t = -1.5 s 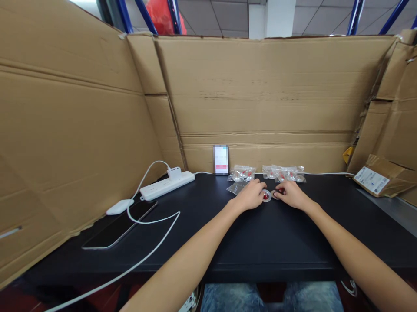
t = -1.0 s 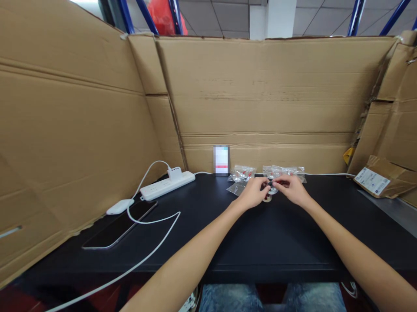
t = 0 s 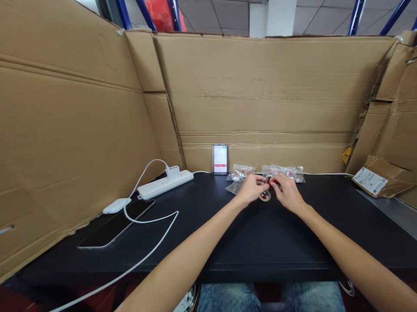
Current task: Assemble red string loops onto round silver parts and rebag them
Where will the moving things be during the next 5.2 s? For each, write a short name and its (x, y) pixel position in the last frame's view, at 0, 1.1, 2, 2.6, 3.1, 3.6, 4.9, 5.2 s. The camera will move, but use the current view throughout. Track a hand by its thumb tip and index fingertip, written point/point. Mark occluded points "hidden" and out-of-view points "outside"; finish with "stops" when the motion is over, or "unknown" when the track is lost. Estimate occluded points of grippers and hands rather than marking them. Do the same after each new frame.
round silver part with red string: (265, 196) (265, 196) (265, 196) (266, 194) (264, 183) (264, 179) (265, 180) (267, 180)
left hand: (271, 187)/(272, 187) (269, 182)/(268, 183) (266, 180)/(265, 183) (268, 195)/(268, 192) (266, 184)/(267, 183) (262, 174)/(265, 174) (267, 176)/(270, 172) (268, 177)/(270, 171)
right hand: (273, 182)/(269, 185) (273, 182)/(268, 182) (268, 185)/(267, 182) (276, 173)/(277, 175) (271, 181)/(268, 177) (270, 182)/(267, 175) (270, 180)/(271, 181) (270, 181)/(272, 183)

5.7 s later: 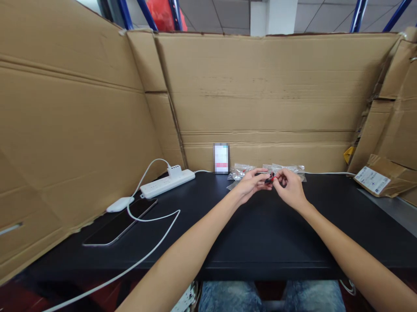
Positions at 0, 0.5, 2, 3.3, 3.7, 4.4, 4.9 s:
round silver part with red string: (270, 179) (266, 185) (264, 189) (266, 189) (279, 180) (276, 182) (271, 184)
round silver part with red string: (271, 177) (267, 183) (265, 187) (267, 188) (280, 178) (276, 181) (271, 182)
small clear zip bag: (232, 185) hidden hidden (257, 177) (264, 176) (268, 178) (266, 182)
left hand: (270, 176)/(270, 170) (267, 183)/(271, 177) (268, 182)/(268, 189) (261, 182)/(264, 183) (263, 174)/(263, 176) (270, 178)/(268, 178) (274, 185)/(274, 180)
right hand: (276, 179)/(276, 181) (272, 186)/(266, 176) (269, 192)/(269, 192) (269, 192)/(271, 193) (280, 183)/(283, 187) (276, 184)/(281, 187) (274, 186)/(278, 188)

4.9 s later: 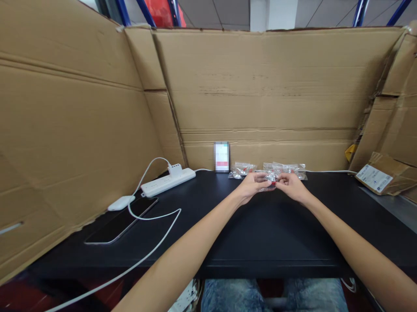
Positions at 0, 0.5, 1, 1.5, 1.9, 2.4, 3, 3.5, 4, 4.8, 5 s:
left hand: (275, 183)/(274, 178) (280, 187)/(279, 183) (276, 181)/(274, 175) (276, 182)/(273, 177) (277, 184)/(276, 179) (274, 179)/(274, 176) (274, 180)/(274, 178) (273, 176)/(273, 173) (270, 173)/(269, 169) (269, 171)/(270, 173) (269, 170)/(270, 173)
right hand: (274, 184)/(279, 186) (275, 189)/(280, 192) (275, 181)/(275, 184) (274, 181)/(273, 183) (273, 184)/(273, 186) (275, 182)/(274, 185) (274, 186)/(275, 188) (276, 180)/(275, 186) (276, 176)/(278, 176) (277, 176)/(277, 181) (278, 174)/(277, 177)

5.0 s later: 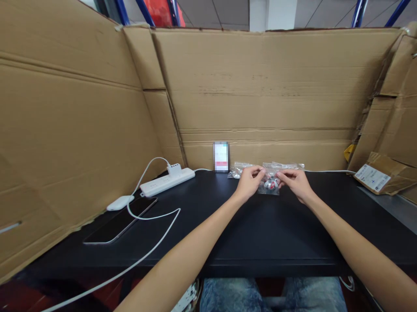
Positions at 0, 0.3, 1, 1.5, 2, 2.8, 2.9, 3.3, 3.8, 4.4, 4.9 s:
round silver part with red string: (270, 185) (272, 187) (273, 185) (271, 190) (271, 194) (271, 194) (271, 194) (270, 193) (270, 189) (250, 173) (234, 169)
small clear zip bag: (269, 182) (269, 181) (271, 181) (269, 187) (271, 192) (270, 192) (270, 193) (268, 191) (267, 188) (250, 169) (233, 166)
left hand: (268, 170)/(270, 173) (267, 169)/(268, 166) (268, 172)/(269, 168) (272, 180)/(273, 181) (272, 182)/(271, 185) (267, 181)/(265, 186) (266, 181)/(265, 186) (263, 181)/(263, 186) (268, 188)/(265, 185) (252, 170)/(250, 173) (232, 168)/(230, 167)
right hand: (277, 174)/(276, 177) (278, 173)/(275, 168) (278, 173)/(277, 175) (271, 181)/(272, 178) (272, 183)/(272, 184) (274, 182)/(274, 183) (274, 182)/(275, 183) (276, 181)/(276, 183) (276, 179)/(277, 181) (278, 177)/(279, 179) (275, 182)/(276, 184)

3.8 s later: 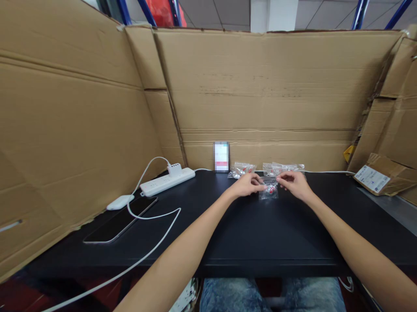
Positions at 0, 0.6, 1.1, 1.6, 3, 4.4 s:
round silver part with red string: (270, 189) (250, 173) (234, 170) (243, 169) hidden hidden
small clear zip bag: (268, 188) (252, 169) (234, 166) (241, 166) (233, 175) (233, 175)
small clear zip bag: hidden hidden hidden hidden (285, 173) (267, 189)
left hand: (268, 189)/(265, 185) (252, 171)/(250, 173) (232, 168)/(230, 167) (240, 170)/(239, 170) (243, 180)/(243, 176) (270, 181)/(272, 179)

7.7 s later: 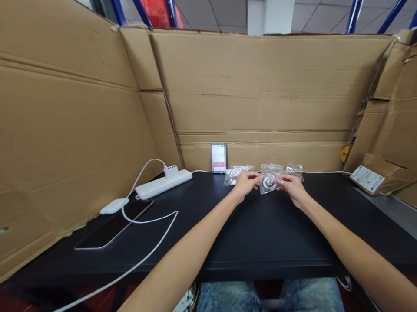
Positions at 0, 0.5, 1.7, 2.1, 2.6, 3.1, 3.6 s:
small clear zip bag: (268, 184) (269, 183) (275, 191) hidden hidden hidden hidden
round silver part with red string: (268, 182) (289, 173) (277, 179) (269, 196) (272, 200) stops
round silver part with red string: (268, 182) (289, 173) (260, 176) (257, 182) (257, 198) stops
left hand: (265, 177)/(265, 178) (263, 185)/(261, 186) (266, 177)/(265, 176) (262, 183)/(260, 185) (259, 198)/(259, 195) (259, 196)/(262, 197) (254, 198)/(257, 197)
right hand: (274, 180)/(275, 180) (293, 171)/(296, 172) (275, 177)/(280, 179) (268, 191)/(268, 192) (274, 194)/(269, 195) (259, 200)/(261, 201) (270, 186)/(271, 192)

